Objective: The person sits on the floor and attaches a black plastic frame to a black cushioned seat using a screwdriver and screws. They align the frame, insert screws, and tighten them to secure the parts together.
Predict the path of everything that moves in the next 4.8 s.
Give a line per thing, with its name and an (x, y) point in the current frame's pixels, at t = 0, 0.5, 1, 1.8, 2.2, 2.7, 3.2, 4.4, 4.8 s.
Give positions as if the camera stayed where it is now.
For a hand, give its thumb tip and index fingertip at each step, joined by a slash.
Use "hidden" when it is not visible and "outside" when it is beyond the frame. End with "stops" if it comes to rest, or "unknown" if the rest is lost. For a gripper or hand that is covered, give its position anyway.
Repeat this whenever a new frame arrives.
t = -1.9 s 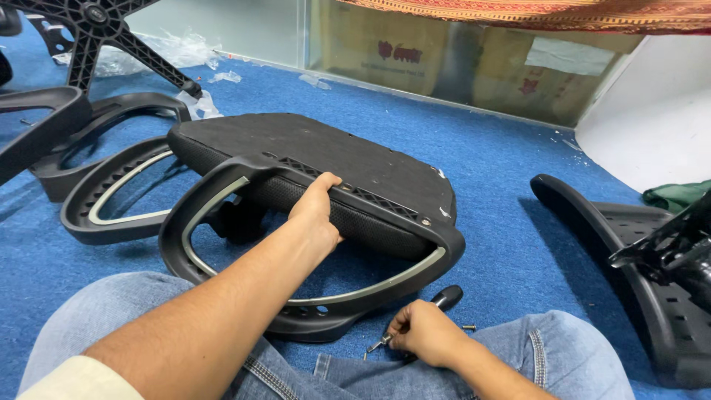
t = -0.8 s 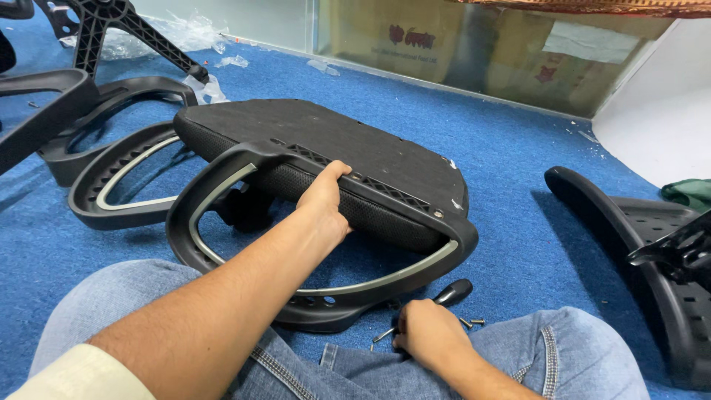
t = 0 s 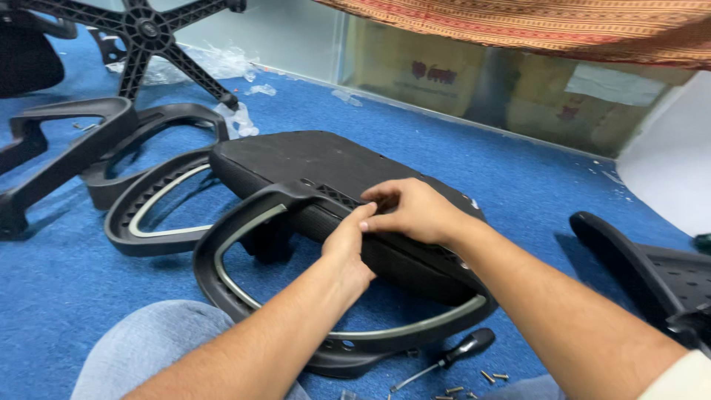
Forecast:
black cushioned seat: (339, 170) (356, 174) (374, 198) (372, 200) (370, 196) (331, 154) (310, 158) (357, 215) (357, 214)
black plastic armrest frame with grey trim: (350, 210) (361, 221) (381, 234) (385, 237) (384, 234) (372, 224) (372, 217) (375, 205) (376, 207)
small metal screw: hidden hidden (326, 175) (317, 188) (317, 189) (311, 179) hidden hidden hidden
left hand: (371, 200)/(379, 209) (336, 180)/(343, 194) (341, 197)/(333, 202) (344, 196)/(327, 210) (342, 194)/(326, 206) (321, 205)/(327, 200) (314, 207)/(325, 202) (313, 198)/(327, 193) (313, 196)/(326, 192)
right hand: (366, 230)/(366, 196) (375, 230)/(371, 206) (335, 171)/(331, 174) (318, 179)/(317, 185) (317, 184)/(317, 186) (328, 205)/(316, 178) (325, 196)/(319, 174) (321, 182)/(315, 172) (322, 187)/(315, 176)

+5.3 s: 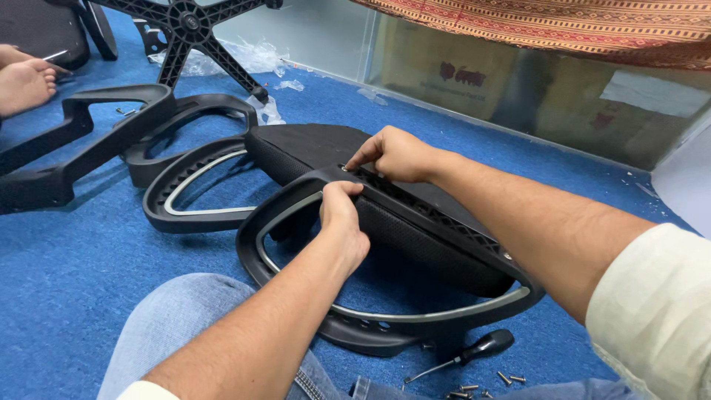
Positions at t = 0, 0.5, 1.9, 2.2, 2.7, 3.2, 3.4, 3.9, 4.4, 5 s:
black cushioned seat: (383, 191) (378, 171) (377, 174) (381, 171) (380, 171) (383, 168) (378, 166) (377, 164) stops
black-handled screwdriver: (465, 356) (465, 356) (465, 356) (465, 356) (465, 356) (475, 331) (551, 300) (616, 160) (567, 163) (560, 159)
left hand: (355, 183)/(361, 184) (366, 176)/(354, 185) (361, 171)/(351, 183) (367, 171)/(351, 189) (368, 177)/(355, 188) (367, 176)/(353, 188) (366, 174)/(350, 187) (368, 176)/(351, 190) stops
right hand: (375, 176)/(346, 168) (498, 205)/(490, 192) (501, 270)/(498, 247) (495, 279)/(495, 251) (515, 312)/(526, 333) (504, 299)/(502, 311) (587, 265)/(579, 277) (655, 117)/(644, 122) (603, 119)/(594, 115) (603, 113)/(587, 85)

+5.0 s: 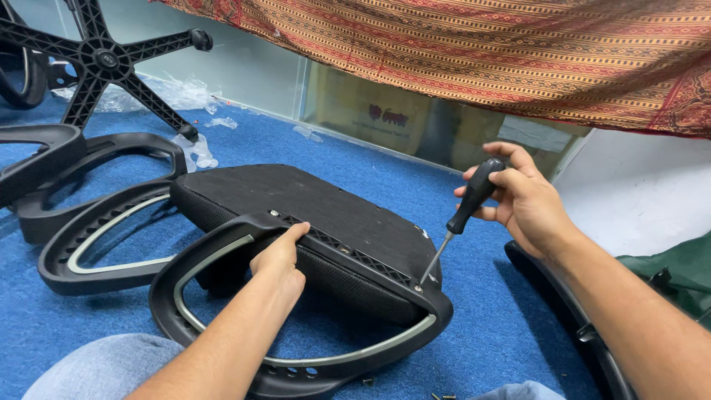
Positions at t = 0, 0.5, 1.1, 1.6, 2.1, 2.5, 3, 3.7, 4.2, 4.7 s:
black-handled screwdriver: (457, 223) (456, 225) (447, 223) (463, 230) (453, 231) (452, 233) (458, 229) (358, 251) (350, 244) (411, 224)
left hand: (307, 224)/(290, 237) (306, 224)/(290, 237) (307, 226)/(289, 233) (307, 226)/(292, 233) (305, 227)/(293, 233) (302, 227)/(292, 235) (300, 225)/(293, 234) (298, 224)/(290, 233) (327, 233)/(322, 248) (355, 248)/(356, 268)
right hand: (495, 175)/(483, 152) (476, 188)/(475, 165) (458, 208)/(452, 190) (489, 216)/(475, 203) (477, 230)/(452, 215) (474, 233)/(455, 216) (477, 231)/(468, 217) (352, 335)/(371, 232) (363, 305)/(365, 236) (429, 260)/(433, 222)

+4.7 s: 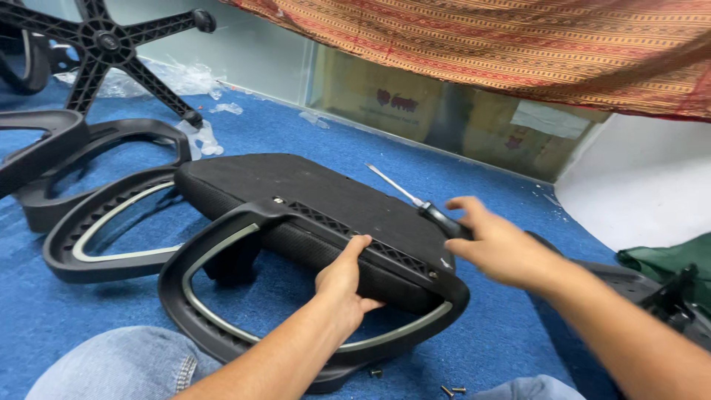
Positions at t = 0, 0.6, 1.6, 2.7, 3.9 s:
black-handled screwdriver: (429, 211) (504, 231) (479, 213) (487, 223) (472, 216)
right hand: (444, 248)/(448, 209) (537, 224)/(538, 206) (503, 203)/(501, 187) (525, 221)/(502, 199) (490, 208)/(476, 191)

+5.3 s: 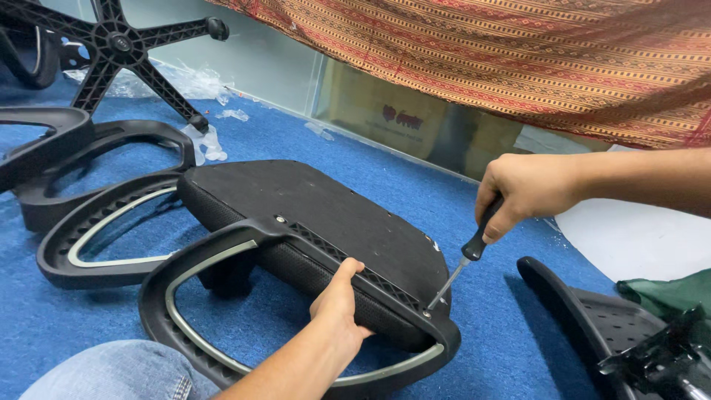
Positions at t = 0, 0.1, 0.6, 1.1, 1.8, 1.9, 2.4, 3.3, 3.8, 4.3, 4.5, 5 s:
black cushioned seat: (322, 218) (323, 216) (323, 221) (319, 215) (336, 232) stops
black plastic armrest frame with grey trim: (339, 267) (338, 266) (338, 268) (345, 274) (351, 274) (351, 275) (353, 277) (349, 272) (354, 273) (353, 274) (355, 272) (358, 277)
black-handled screwdriver: (472, 250) (479, 252) (401, 190) (310, 221) (342, 177) (340, 176) (332, 170) (323, 167) (335, 175) (324, 169) (324, 164) (329, 171)
left hand: (362, 261)/(365, 276) (362, 262)/(364, 278) (362, 265)/(364, 281) (315, 231)/(318, 250) (312, 233)/(310, 249) (312, 233)/(311, 248) (311, 233)/(313, 250) (313, 234)/(320, 248) (317, 233)/(316, 252) (315, 232)/(314, 252) (315, 231)/(318, 250) (321, 236)/(318, 256)
right hand: (487, 244)/(485, 229) (488, 245)/(497, 239) (425, 188)/(428, 206) (330, 229)/(324, 219) (375, 175)/(353, 162) (373, 174)/(350, 161) (364, 164)/(340, 155) (339, 158)/(345, 148) (363, 161)/(358, 148) (332, 148)/(352, 143) (346, 146)/(343, 131) (335, 143)/(364, 149)

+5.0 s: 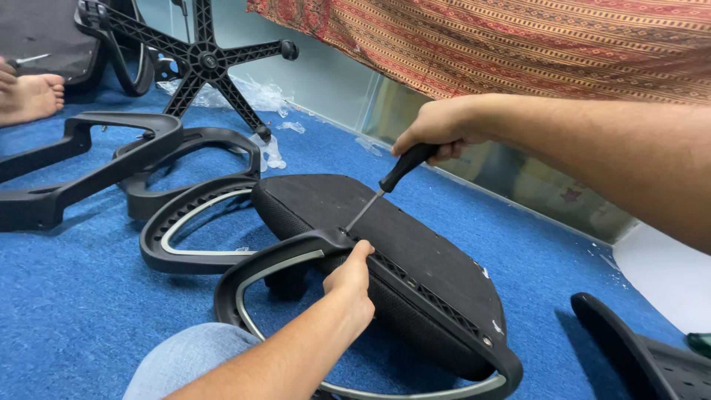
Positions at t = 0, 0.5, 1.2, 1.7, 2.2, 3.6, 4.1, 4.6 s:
black cushioned seat: (387, 238) (383, 237) (383, 236) (383, 239) (380, 237) (381, 233) (366, 230) (369, 258)
black plastic armrest frame with grey trim: (404, 288) (401, 286) (400, 286) (399, 288) (397, 285) (396, 275) stops
black-handled screwdriver: (388, 183) (375, 177) (390, 183) (384, 182) (377, 177) (484, 264) (415, 199) (345, 219)
left hand: (373, 244)/(366, 263) (368, 241)/(361, 262) (371, 244)/(357, 269) (368, 246)/(360, 266) (363, 242)/(358, 263) (371, 238)/(369, 253) (359, 247)/(364, 252) (356, 261)/(357, 256)
right hand: (396, 157)/(423, 165) (383, 140)/(414, 151) (399, 148)/(428, 163) (407, 173)/(400, 161) (385, 156)/(408, 159) (523, 274)/(499, 285) (380, 233)/(386, 225) (347, 247)/(348, 227)

